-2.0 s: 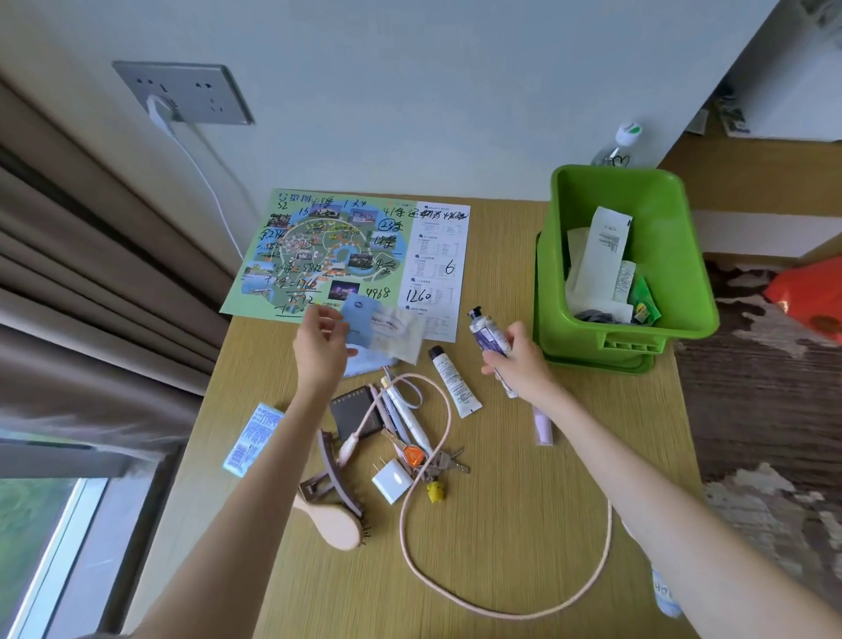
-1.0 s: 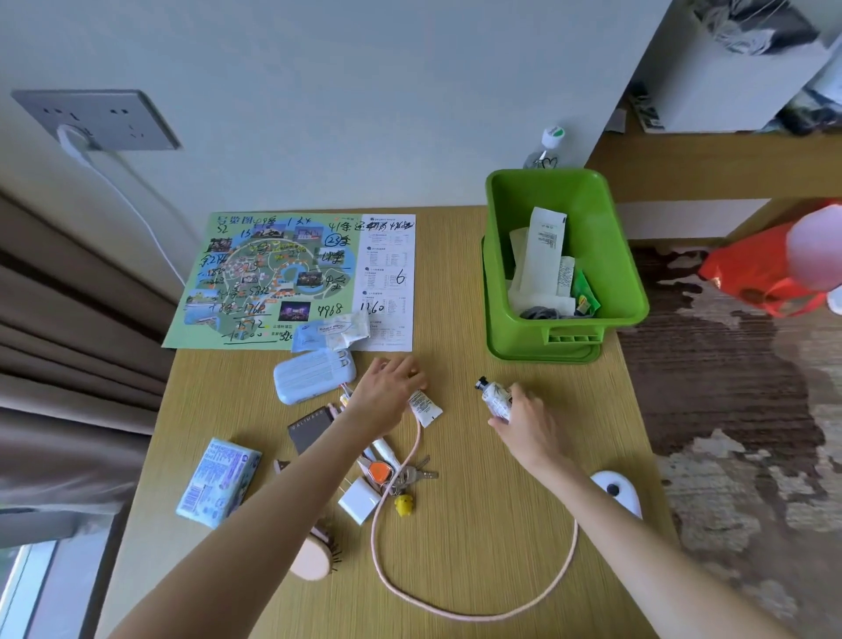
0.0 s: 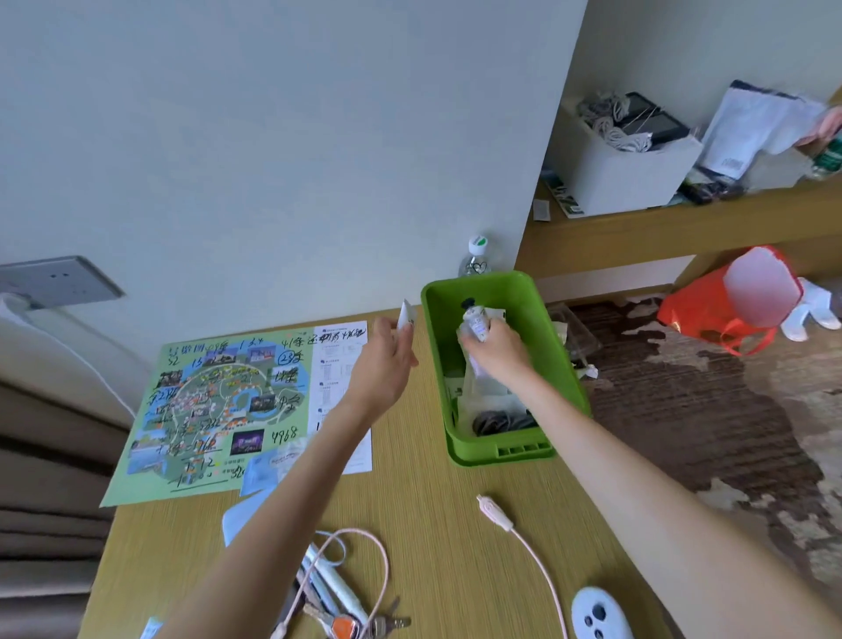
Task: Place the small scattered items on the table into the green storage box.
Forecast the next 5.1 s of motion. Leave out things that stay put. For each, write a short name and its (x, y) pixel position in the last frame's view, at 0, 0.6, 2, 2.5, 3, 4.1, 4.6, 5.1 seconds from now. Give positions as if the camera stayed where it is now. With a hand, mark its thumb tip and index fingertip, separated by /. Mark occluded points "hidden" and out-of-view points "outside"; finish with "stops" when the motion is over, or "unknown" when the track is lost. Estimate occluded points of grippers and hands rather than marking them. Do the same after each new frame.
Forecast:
white tube with black cap: (404, 320) (461, 289) (451, 367) stops
thick white pen with orange mark: (335, 584) (335, 584) (335, 584) (335, 584) (332, 566) (404, 548) (441, 589) (392, 561)
pair of slim grey and pink pens: (317, 589) (317, 589) (317, 589) (317, 589) (312, 604) (355, 592) (353, 564) (331, 523)
keys with orange and yellow charms: (367, 626) (367, 626) (367, 626) (367, 626) (367, 626) (367, 626) (367, 626) (377, 611)
pink data cable: (539, 567) (539, 567) (539, 567) outside outside stops
left hand: (408, 324)/(405, 336) (460, 315)/(464, 286) (264, 587)/(273, 563) (285, 592)/(280, 557) (287, 596)/(316, 561) (336, 604)/(337, 570) (311, 574)/(337, 540) (306, 538)/(306, 520)
right hand: (462, 333)/(475, 338) (508, 341)/(509, 327) (348, 547)/(337, 523) (381, 578)/(376, 592) (347, 588)/(354, 577) (411, 562)/(413, 554) outside/(458, 622) (390, 589)/(398, 561)

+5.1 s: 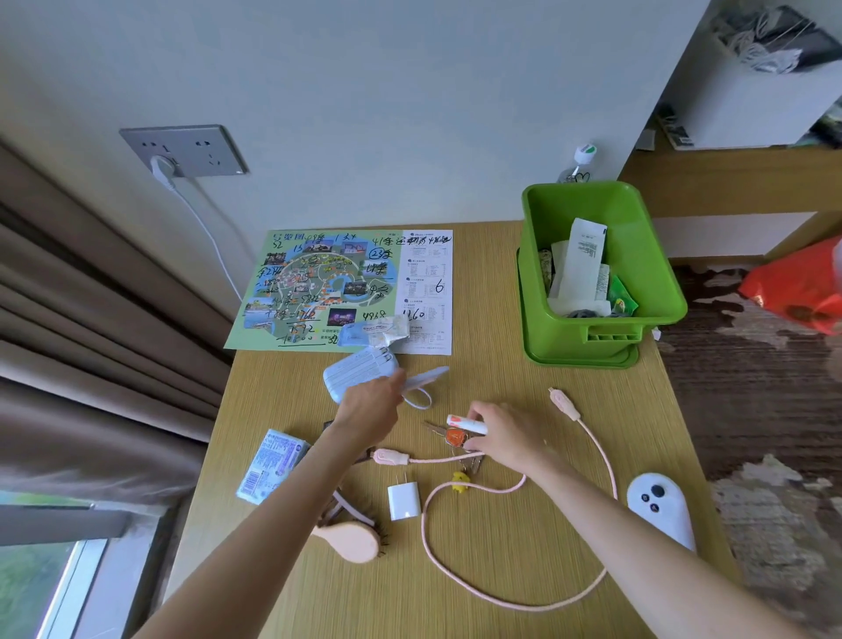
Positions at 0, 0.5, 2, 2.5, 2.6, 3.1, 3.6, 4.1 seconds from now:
blue and white plastic packet: (375, 332) (375, 332) (375, 332) (375, 332) (375, 332) (375, 332) (375, 332) (392, 325)
thick white pen with orange mark: (468, 424) (497, 405) (594, 219) (574, 262) (586, 246) (578, 257) (570, 269) (561, 280)
pair of slim grey and pink pens: (422, 379) (399, 382) (506, 225) (505, 234) (511, 231) (567, 222) (569, 258) (569, 258)
keys with orange and yellow charms: (460, 448) (485, 428) (575, 245) (553, 312) stops
left hand: (399, 390)/(398, 378) (387, 407)/(384, 397) (505, 240)/(508, 253) (509, 243)/(510, 257) (515, 239)/(517, 255) (580, 227)/(561, 202) (411, 255)/(410, 259) (398, 337)/(391, 316)
right hand: (464, 445)/(473, 425) (491, 413)/(506, 417) (580, 237)/(589, 242) (570, 275)/(572, 272) (582, 260)/(587, 241) (631, 259)/(620, 246) (524, 250)/(515, 239) (430, 333)/(420, 328)

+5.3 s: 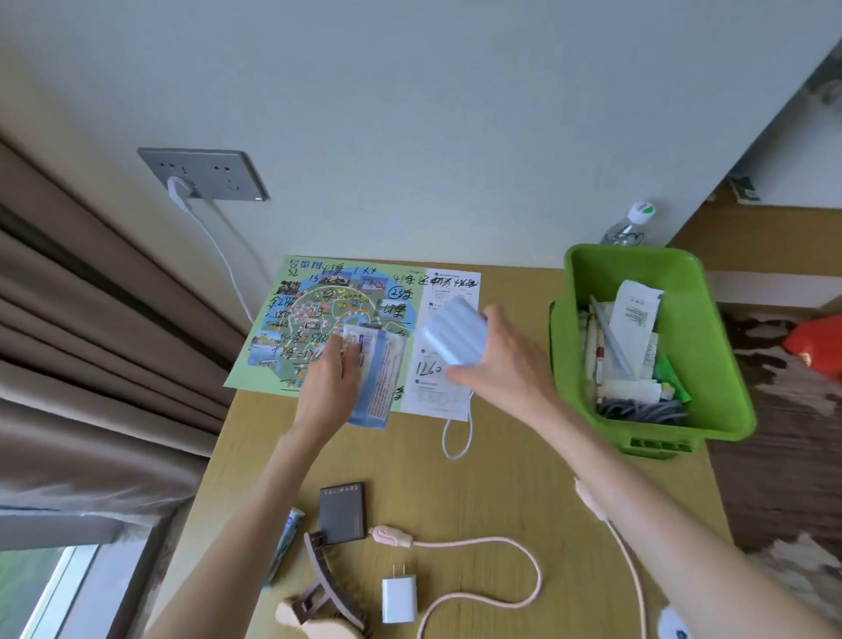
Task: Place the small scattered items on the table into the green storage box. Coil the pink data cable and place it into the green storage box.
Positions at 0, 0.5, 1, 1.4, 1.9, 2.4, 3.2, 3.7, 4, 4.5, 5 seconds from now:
blue and white plastic packet: (372, 375) (519, 302) (602, 284) (657, 326) (646, 340) stops
light blue power bank with strap: (455, 333) (666, 301) (646, 329) (640, 341) (632, 355) (632, 355) (632, 355) (632, 355) (632, 355) (632, 355) hidden
pink data cable: (500, 602) (500, 602) (500, 602) (500, 602) (500, 602) (500, 602) outside outside outside outside outside
white charger plug: (399, 598) (399, 598) (399, 598) (399, 598) (399, 598) (399, 598) (407, 594) (445, 562) (446, 551) (420, 534) (460, 466)
left hand: (354, 344)/(349, 365) (498, 267)/(485, 292) (582, 281)/(573, 265) (641, 325)/(628, 290) (654, 317)/(635, 298) (509, 450)/(510, 454) (429, 621)/(407, 551) (457, 551)/(434, 542) (441, 518)/(456, 542) (414, 498)/(416, 506) (451, 387)/(464, 397)
right hand: (447, 374)/(479, 331) (630, 322)/(694, 310) (638, 320)/(660, 310) (704, 343)/(725, 309) (708, 348)/(725, 318) (712, 466)/(736, 428) (589, 543)/(579, 524) (527, 561)/(522, 556) (492, 580)/(488, 580) (454, 559)/(457, 570) (531, 478)/(525, 494)

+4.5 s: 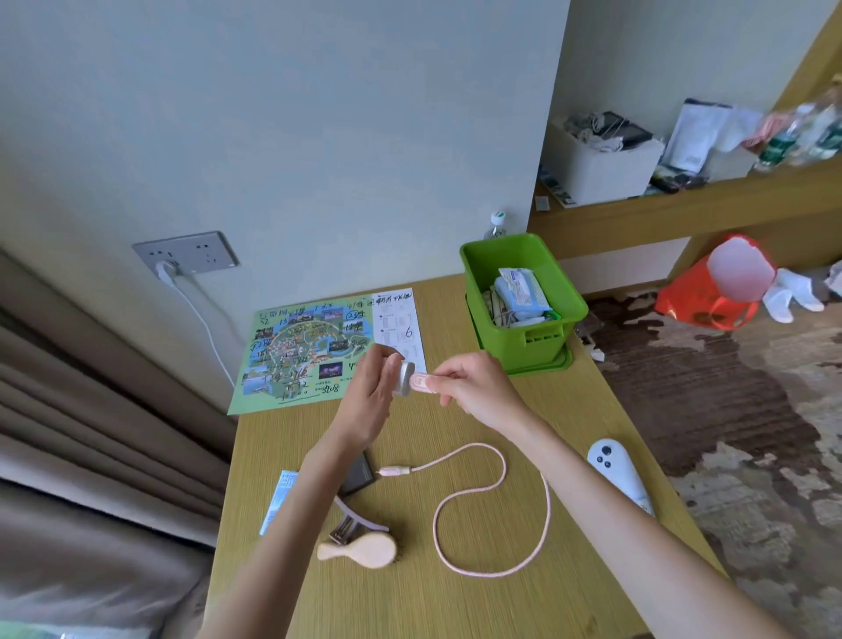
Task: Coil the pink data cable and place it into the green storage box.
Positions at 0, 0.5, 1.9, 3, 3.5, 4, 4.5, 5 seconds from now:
pink data cable: (450, 564) (529, 431) (462, 115) outside outside (318, 27) outside outside
white charger plug: (404, 378) (399, 254) outside outside outside outside outside outside
left hand: (395, 355)/(398, 370) (389, 227)/(398, 244) outside outside outside outside outside outside
right hand: (425, 380)/(430, 393) (426, 256)/(428, 268) outside outside/(421, 90) (417, 33)/(406, 66) outside outside/(386, 25) outside/(371, 22)

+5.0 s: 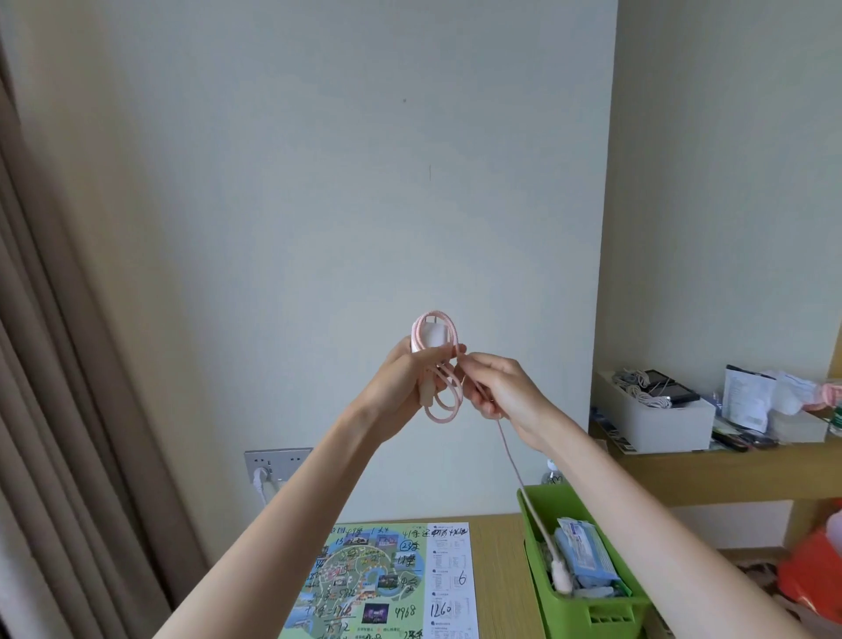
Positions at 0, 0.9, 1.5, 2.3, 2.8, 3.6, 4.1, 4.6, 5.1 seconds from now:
pink data cable: (439, 370) (434, 371) (476, 438) (487, 421) (521, 412) (500, 459) (525, 430) (557, 474) (578, 533)
white charger plug: (430, 336) (424, 329) (495, 406) (495, 415) (538, 406) (511, 470) (537, 423) (558, 456) (574, 503)
left hand: (457, 354)/(460, 359) (446, 336)/(432, 331) (519, 441)/(495, 409) (493, 424)/(475, 442) (530, 415)/(514, 432) (504, 431)/(488, 482) (507, 411)/(513, 438) (536, 463)/(533, 461) (537, 520)/(533, 505)
right hand: (459, 357)/(460, 384) (516, 421)/(518, 423) (491, 402)/(502, 399) (509, 418)/(525, 402) (509, 402)/(500, 407) (501, 419)/(501, 425) (521, 451)/(549, 471) (552, 471)/(549, 464) (568, 514)/(576, 515)

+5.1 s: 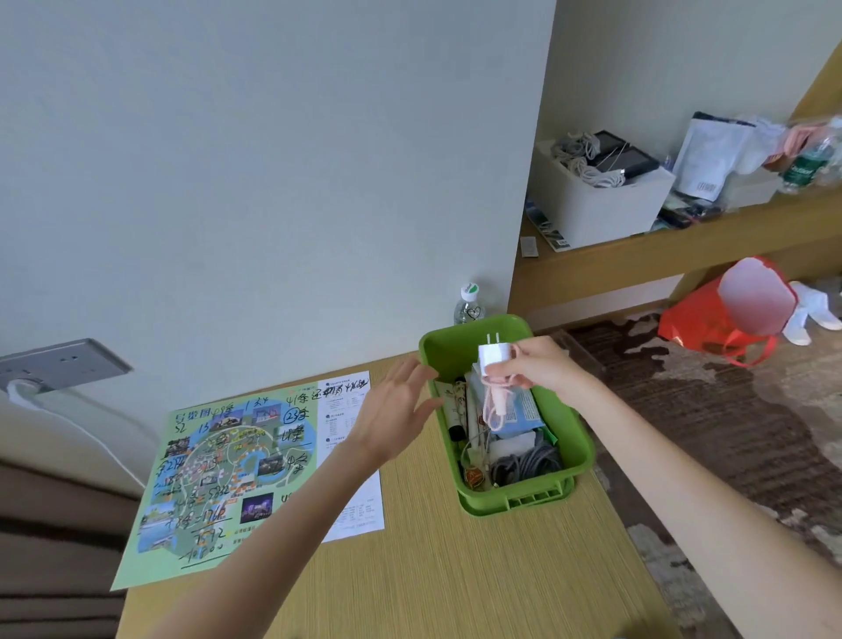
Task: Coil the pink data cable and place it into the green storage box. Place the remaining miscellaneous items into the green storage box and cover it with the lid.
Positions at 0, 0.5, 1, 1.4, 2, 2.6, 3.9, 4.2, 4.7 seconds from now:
pink data cable: (497, 399) (456, 403) (464, 399) stops
blue tissue pack: hidden hidden outside outside outside (400, 467) (510, 366) (523, 384) (514, 402)
brown hair claw clip: hidden hidden outside outside outside (509, 388) (509, 457) stops
left hand: (442, 397)/(436, 373) (441, 408)/(431, 378) (326, 510)/(334, 502) outside outside (425, 449)/(391, 400) (523, 356)/(493, 337) (533, 391)/(511, 348) (324, 523)/(336, 510)
right hand: (486, 375)/(497, 372) (461, 381)/(462, 377) (383, 481)/(381, 474) outside outside (536, 414)/(522, 399) (567, 425)/(554, 400) (568, 424)/(555, 402) (453, 525)/(428, 506)

